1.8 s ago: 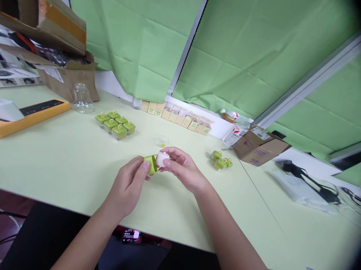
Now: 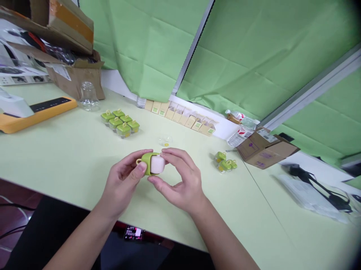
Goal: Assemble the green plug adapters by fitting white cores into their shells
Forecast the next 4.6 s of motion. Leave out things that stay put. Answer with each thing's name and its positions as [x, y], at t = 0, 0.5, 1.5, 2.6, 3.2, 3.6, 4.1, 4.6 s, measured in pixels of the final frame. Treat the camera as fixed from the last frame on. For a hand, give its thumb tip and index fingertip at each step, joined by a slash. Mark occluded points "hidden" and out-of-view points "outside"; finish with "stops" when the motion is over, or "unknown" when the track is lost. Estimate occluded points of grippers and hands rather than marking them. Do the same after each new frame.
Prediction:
green adapter shell: [147, 163] [148, 160] [148, 161] [148, 162] [151, 166] [151, 166] [155, 166] [153, 169]
white adapter core: [157, 164] [156, 166] [155, 166] [153, 169] [149, 169] [147, 171] [151, 168] [149, 167]
left hand: [146, 163]/[150, 152] [145, 161]/[152, 151] [146, 163]/[151, 152] [144, 160]/[155, 157] [145, 156]/[156, 156] [145, 155]/[160, 158] [146, 157]/[163, 160] [143, 156]/[162, 158]
right hand: [153, 177]/[158, 157] [156, 173]/[157, 158] [156, 173]/[155, 159] [157, 178]/[157, 155] [156, 176]/[151, 158] [153, 178]/[153, 167] [156, 170]/[156, 166] [156, 166]/[146, 162]

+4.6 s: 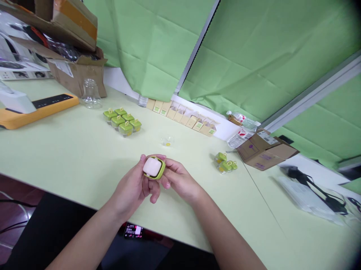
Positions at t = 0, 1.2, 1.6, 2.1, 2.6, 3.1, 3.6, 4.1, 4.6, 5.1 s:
green adapter shell: [157, 169] [183, 143] [147, 147] [150, 145] [148, 147] [156, 142] [160, 145] [161, 149] [151, 162] [152, 162]
white adapter core: [152, 167] [179, 140] [141, 147] [144, 146] [147, 145] [150, 145] [153, 148] [155, 152] hidden hidden
clear plastic case: [168, 141] [168, 141] [168, 141] [168, 141] [168, 141] [160, 149] [154, 157] [147, 165] [147, 170] [148, 171]
left hand: [147, 155]/[165, 158] [144, 157]/[145, 153] [140, 153]/[141, 141] [143, 158]/[142, 142] [138, 154]/[137, 142] [141, 155]/[139, 142] [143, 156]/[146, 145] [149, 171]/[150, 152] [151, 170]/[154, 152] [149, 172]/[154, 153]
right hand: [159, 166]/[149, 161] [185, 144]/[183, 146] [155, 145]/[154, 145] [156, 149]/[155, 148] [155, 151]/[153, 149] [162, 144]/[161, 141] [166, 140]/[164, 143] [166, 142]/[166, 150] [155, 157]/[148, 158] [156, 157]/[149, 158]

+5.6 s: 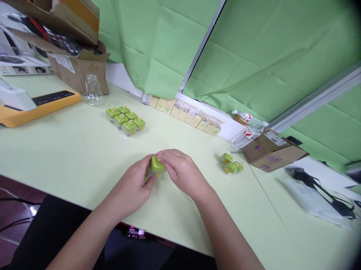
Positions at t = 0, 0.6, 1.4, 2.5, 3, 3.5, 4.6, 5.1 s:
green adapter shell: [157, 165] [156, 165] [160, 165] [172, 154] [217, 157] [221, 159] stops
clear plastic case: [153, 173] [152, 173] [153, 171] [171, 161] [215, 162] [219, 163] stops
left hand: [154, 174]/[161, 156] [154, 174]/[160, 160] [155, 175]/[161, 163] [158, 175]/[160, 161] [159, 177]/[160, 164] [159, 177]/[159, 164] [151, 163]/[151, 166] [151, 164]/[151, 167]
right hand: [164, 161]/[155, 161] [162, 162]/[154, 163] [161, 173]/[157, 163] [177, 152]/[173, 155] [223, 155]/[219, 156] [228, 157]/[226, 156] [135, 137]/[142, 119] [125, 132]/[128, 126]

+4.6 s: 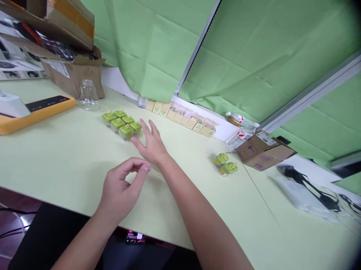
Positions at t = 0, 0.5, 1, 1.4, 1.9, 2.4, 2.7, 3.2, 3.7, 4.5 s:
green adapter shell: [126, 130] [125, 131] [131, 142] [155, 166] [153, 171] [156, 168] [174, 159] [169, 160] [162, 167] [161, 167]
white adapter core: hidden hidden hidden hidden hidden hidden [170, 163] [166, 166] [162, 173] [159, 177]
clear plastic case: [126, 137] [124, 137] [130, 148] [151, 174] [149, 178] [150, 178] [138, 161] [139, 149] stops
small yellow loop strap: [127, 127] [127, 127] [132, 138] [160, 161] [157, 168] [161, 163] [165, 159] [171, 155] [159, 160] [158, 160]
left hand: [149, 167]/[149, 170] [148, 167]/[149, 170] [140, 162]/[138, 157] [152, 177]/[152, 155] [152, 180]/[153, 159] [154, 177]/[155, 161] [141, 167]/[138, 150] [151, 171]/[152, 160] [155, 178]/[161, 162] [155, 179]/[162, 161]
right hand: [132, 141]/[139, 123] [122, 136]/[125, 130] [126, 150]/[131, 132] [152, 173]/[153, 158] [158, 170]/[155, 166] [165, 160]/[163, 164] [178, 151]/[178, 156] [167, 162]/[169, 157] [159, 173]/[154, 163] [158, 174]/[152, 160]

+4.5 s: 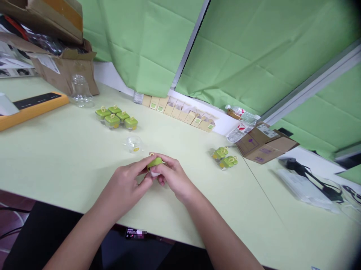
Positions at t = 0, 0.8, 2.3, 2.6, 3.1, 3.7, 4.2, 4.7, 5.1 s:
green adapter shell: [155, 162] [148, 167] [158, 161] [159, 165] [159, 164] [153, 157] stops
white adapter core: [155, 173] [164, 172] hidden hidden hidden [168, 156] hidden hidden hidden
small yellow loop strap: [152, 154] [138, 165] hidden hidden hidden [175, 148] [170, 152] stops
left hand: [150, 174]/[157, 156] [154, 174]/[152, 157] [158, 167]/[165, 152] [157, 168]/[167, 155] [156, 167]/[169, 153] [154, 162]/[158, 146] [157, 163]/[159, 147] stops
right hand: [153, 169]/[147, 155] [164, 173]/[150, 156] [160, 158]/[161, 160] [158, 165]/[156, 162] [160, 164]/[158, 162] [178, 147]/[179, 151] [172, 150]/[170, 149] stops

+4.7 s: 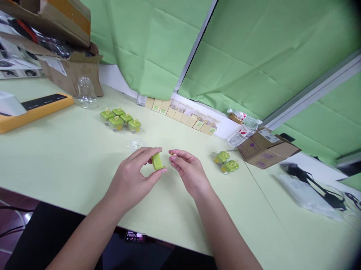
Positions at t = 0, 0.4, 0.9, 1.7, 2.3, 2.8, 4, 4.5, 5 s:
green adapter shell: [157, 161] [158, 161] [157, 162] [160, 167] [160, 168] [159, 169] [163, 168] [169, 165] [172, 171]
small yellow loop strap: [174, 155] [171, 156] [167, 158] hidden hidden hidden hidden [160, 163] [163, 165]
left hand: [161, 167]/[163, 150] [161, 167]/[163, 151] [160, 168]/[163, 152] [158, 170]/[168, 156] [157, 169]/[170, 157] [157, 170]/[170, 158] [162, 171]/[172, 156] [164, 173]/[168, 152] [161, 164]/[160, 171]
right hand: [172, 155]/[173, 152] [172, 153]/[171, 154] [167, 158]/[168, 158] [163, 166]/[161, 165] [162, 166]/[159, 165] [161, 167]/[159, 170] [164, 166]/[162, 159] [169, 163]/[166, 158] [169, 169]/[167, 163]

